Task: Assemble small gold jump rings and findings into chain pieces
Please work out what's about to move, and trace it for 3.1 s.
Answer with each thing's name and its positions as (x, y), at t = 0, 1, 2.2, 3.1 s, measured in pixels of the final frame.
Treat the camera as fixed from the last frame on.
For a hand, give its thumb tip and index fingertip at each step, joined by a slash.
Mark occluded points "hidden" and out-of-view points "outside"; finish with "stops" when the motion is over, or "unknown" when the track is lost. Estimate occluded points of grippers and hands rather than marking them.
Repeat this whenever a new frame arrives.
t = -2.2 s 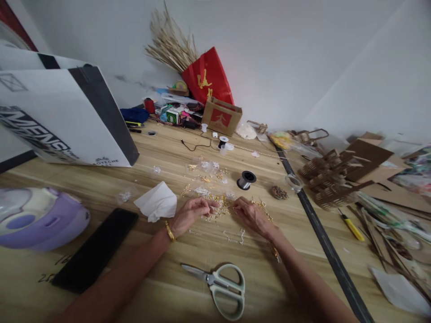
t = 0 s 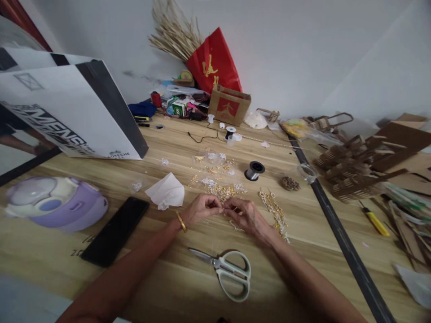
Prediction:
small gold jump ring: (224, 209) (235, 205) (227, 216) (227, 216)
left hand: (224, 211)/(221, 213) (232, 220)/(230, 222) (225, 217)/(228, 217) (225, 217)/(229, 217)
right hand: (226, 211)/(224, 213) (238, 206)/(237, 209) (231, 223)/(228, 226) (229, 224)/(227, 228)

